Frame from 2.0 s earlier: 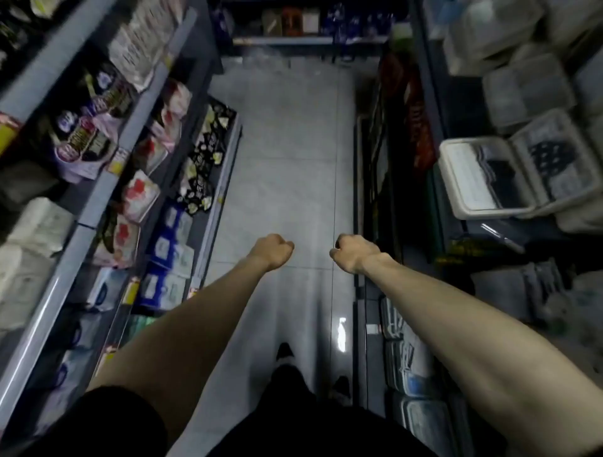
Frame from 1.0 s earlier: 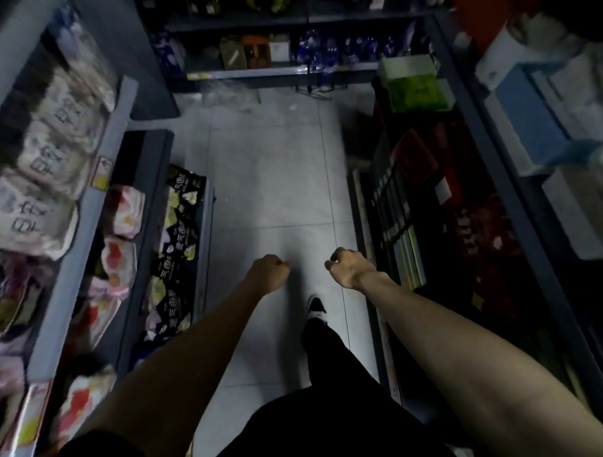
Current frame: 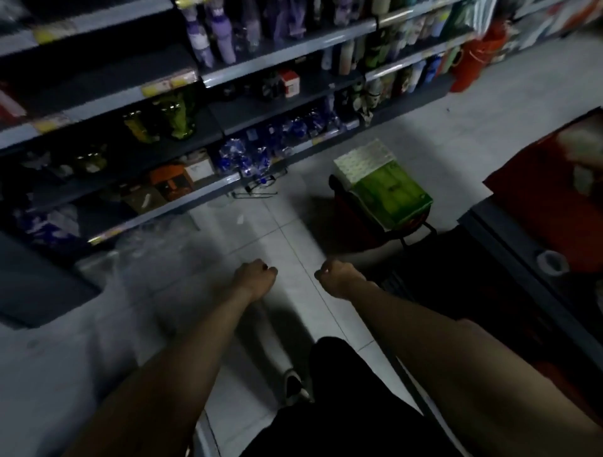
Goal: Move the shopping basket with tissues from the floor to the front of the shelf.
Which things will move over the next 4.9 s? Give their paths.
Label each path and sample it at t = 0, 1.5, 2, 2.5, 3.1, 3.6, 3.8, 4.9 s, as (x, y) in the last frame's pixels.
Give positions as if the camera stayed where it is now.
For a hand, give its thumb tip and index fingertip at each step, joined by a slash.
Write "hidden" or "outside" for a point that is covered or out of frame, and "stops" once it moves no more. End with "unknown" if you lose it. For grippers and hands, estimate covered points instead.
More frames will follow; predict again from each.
red shopping basket: (372, 215) (376, 191) (364, 212) (365, 204) (364, 186) (363, 174) (359, 180) (287, 369)
large green tissue pack: (391, 195) (395, 185) (382, 213) (388, 202) (390, 182) (379, 173) (366, 178) (252, 397)
white pocket tissue multipack: (364, 161) (366, 157) (356, 168) (357, 167) (354, 141) (359, 119) (370, 124) (351, 345)
left hand: (273, 268)/(266, 278) (364, 132)/(358, 148) unknown
right hand: (316, 273)/(325, 271) (414, 187)/(409, 205) (431, 212)/(418, 220) (420, 215)/(411, 221) (429, 200)/(414, 208) (417, 210)/(398, 226) (383, 224)/(367, 232) outside/(210, 436)

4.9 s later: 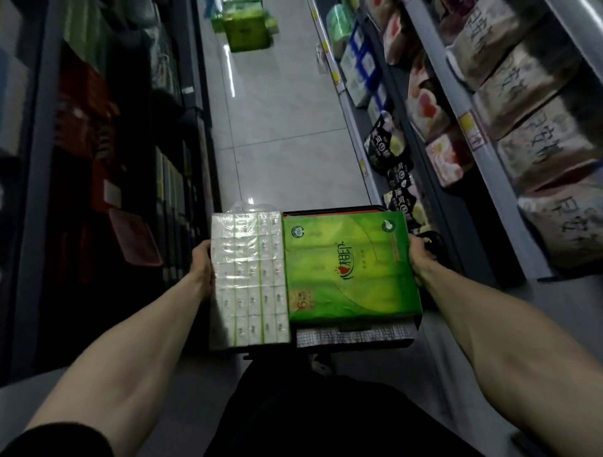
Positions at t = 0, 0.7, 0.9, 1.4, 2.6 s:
red shopping basket: (316, 281) (284, 102) (282, 49) outside outside
large green tissue pack: (351, 269) (309, 89) (304, 36) outside outside
white pocket tissue multipack: (249, 279) (227, 98) (229, 47) outside outside
left hand: (216, 244)/(227, 251) (196, 52)/(202, 58) (201, 12)/(210, 11) outside outside
right hand: (395, 237)/(389, 253) (354, 75)/(352, 99) (340, 19)/(342, 47) unknown

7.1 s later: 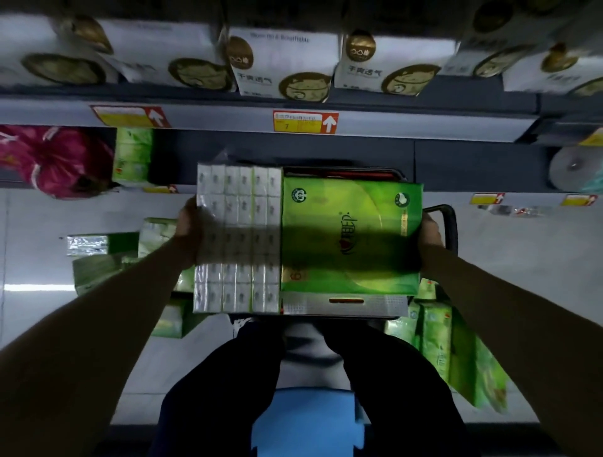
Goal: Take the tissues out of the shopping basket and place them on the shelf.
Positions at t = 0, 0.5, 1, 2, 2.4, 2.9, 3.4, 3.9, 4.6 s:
large green tissue pack: hidden (352, 243) (352, 243) (352, 243) (352, 243) (339, 251) (330, 262) (329, 265) (336, 327)
white pocket tissue multipack: hidden (235, 251) (235, 251) (235, 251) (237, 247) (218, 232) (206, 233) (203, 240) (192, 234)

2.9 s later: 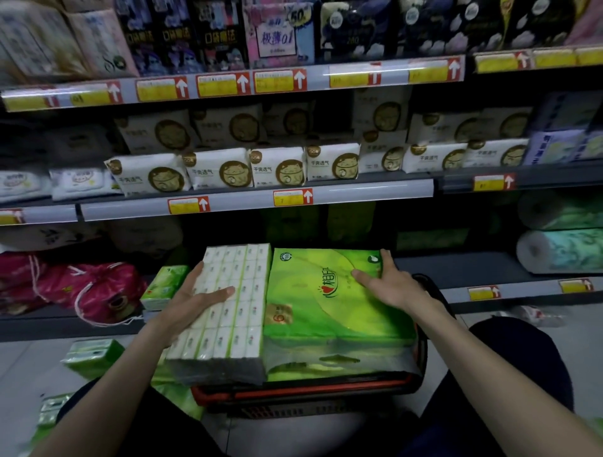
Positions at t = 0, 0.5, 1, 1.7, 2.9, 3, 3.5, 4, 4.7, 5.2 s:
large green tissue pack: (337, 300) (331, 314) (330, 314) (333, 310) (306, 246) (306, 245) (319, 232) (316, 234) (293, 252) (294, 251)
white pocket tissue multipack: (223, 309) (211, 320) (206, 334) (200, 339) stops
left hand: (229, 293)/(209, 263) (224, 304)/(195, 269) (232, 299)/(200, 263) (351, 269)/(410, 189) (278, 237)/(254, 204) (275, 242)/(250, 205) (278, 260)/(263, 227) (278, 247)/(284, 240) (262, 239)/(266, 248) unknown
right hand: (354, 269)/(384, 248) (353, 284)/(386, 261) (361, 304)/(368, 307) (363, 277)/(388, 226) (383, 267)/(369, 251) (393, 208)/(352, 241) (368, 232)/(373, 218) (347, 236)/(355, 214) (325, 232)/(323, 235) unknown

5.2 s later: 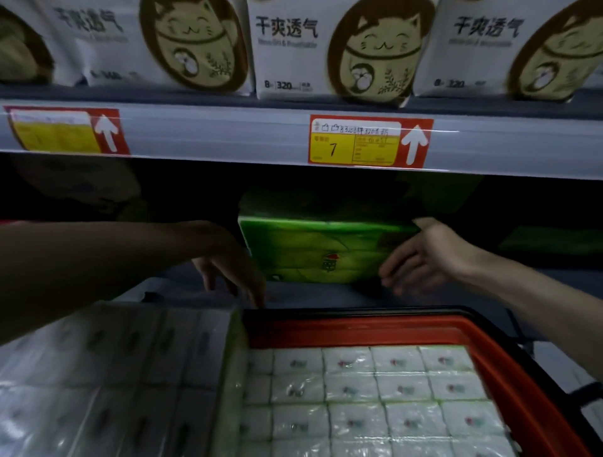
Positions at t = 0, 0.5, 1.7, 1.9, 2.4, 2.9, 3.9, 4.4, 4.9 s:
large green tissue pack: (325, 242) (325, 237) (335, 220) stops
white pocket tissue multipack: (122, 386) (122, 386) (122, 386) (122, 386) (122, 386) (175, 389) (252, 405) (433, 331) outside

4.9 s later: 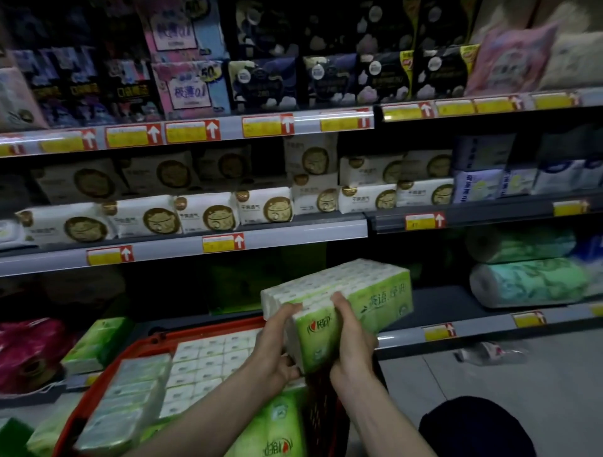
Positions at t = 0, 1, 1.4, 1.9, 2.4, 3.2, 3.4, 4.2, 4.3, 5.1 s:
white pocket tissue multipack: (337, 303) (409, 302) (412, 301) (406, 301) (400, 286) (403, 291) stops
slim green tissue pack with leaf print: (254, 433) (254, 433) (254, 433) (254, 433) (254, 433) (254, 433) (254, 433) (254, 433) (236, 443) (219, 433)
left hand: (309, 309)/(310, 319) (390, 284)/(387, 297) (384, 293)/(390, 302) (378, 304)/(373, 304) (372, 292)/(370, 292) (299, 290)/(309, 289) (207, 335)/(220, 326) (168, 451)/(166, 415) outside/(168, 418) outside/(154, 428)
right hand: (331, 295)/(341, 310) (436, 284)/(448, 308) (432, 283)/(450, 307) (425, 295)/(427, 310) (410, 281)/(403, 292) (323, 281)/(319, 286) (251, 325)/(251, 331) (261, 390)/(295, 388) (260, 401)/(294, 380) (245, 405)/(261, 374)

